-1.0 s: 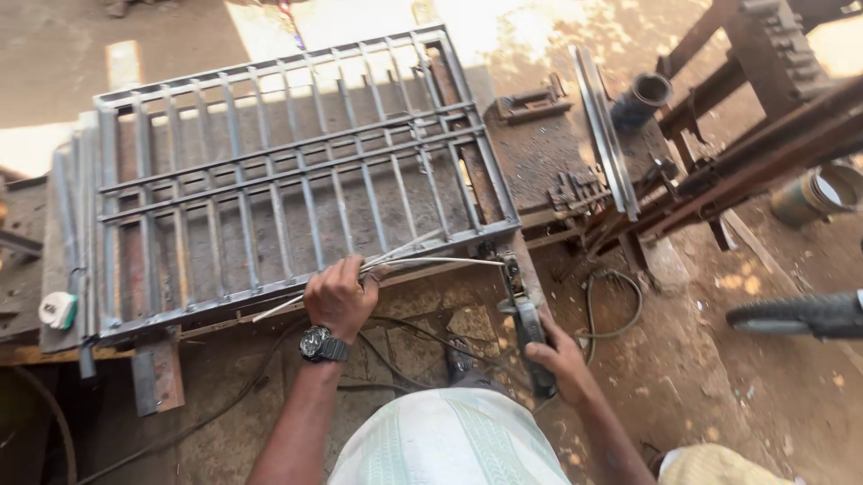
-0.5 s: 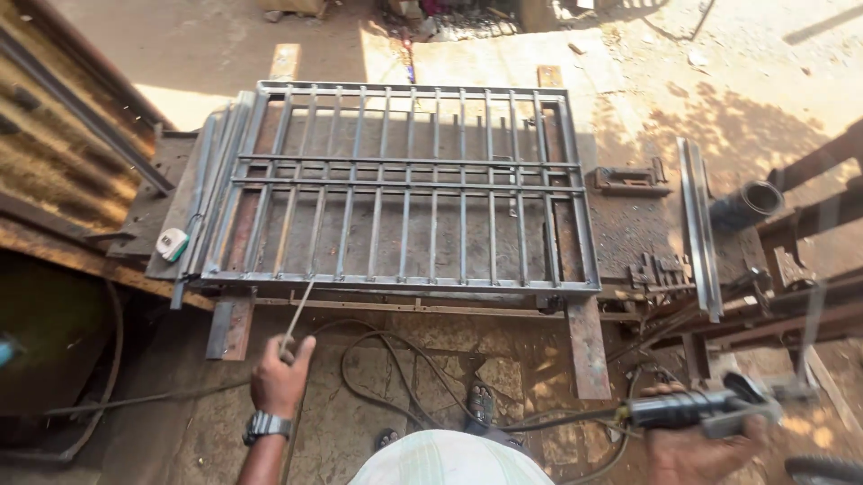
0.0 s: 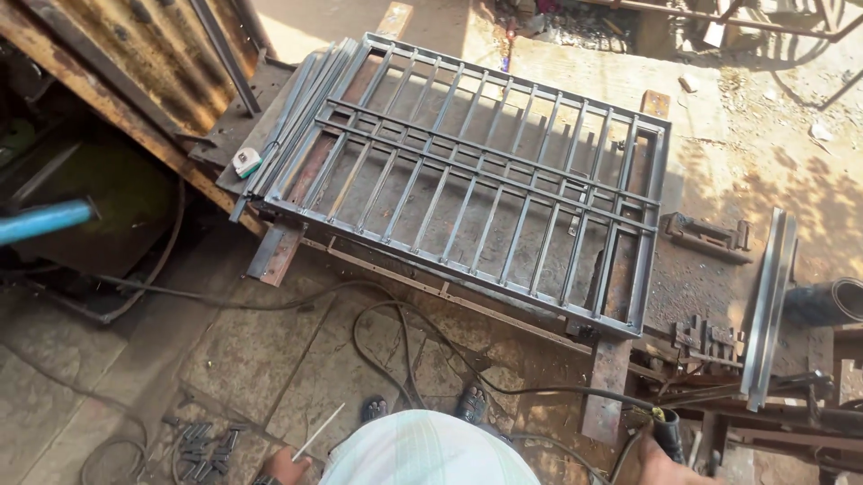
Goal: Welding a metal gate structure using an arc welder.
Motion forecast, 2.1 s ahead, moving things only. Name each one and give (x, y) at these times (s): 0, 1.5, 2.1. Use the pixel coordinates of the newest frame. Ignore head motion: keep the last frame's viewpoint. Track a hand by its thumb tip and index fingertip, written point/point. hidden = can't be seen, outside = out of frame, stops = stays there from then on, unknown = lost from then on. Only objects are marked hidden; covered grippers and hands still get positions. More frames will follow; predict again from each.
welding electrode holder with cable: (669, 438) (608, 366) hidden
straight welding rod: (314, 435) (323, 408) (217, 349)
left hand: (313, 457)/(299, 451) (324, 435)/(320, 433) (226, 365)/(227, 369)
right hand: (715, 466)/(696, 441) (574, 353)/(579, 347) (270, 416)/(279, 408)

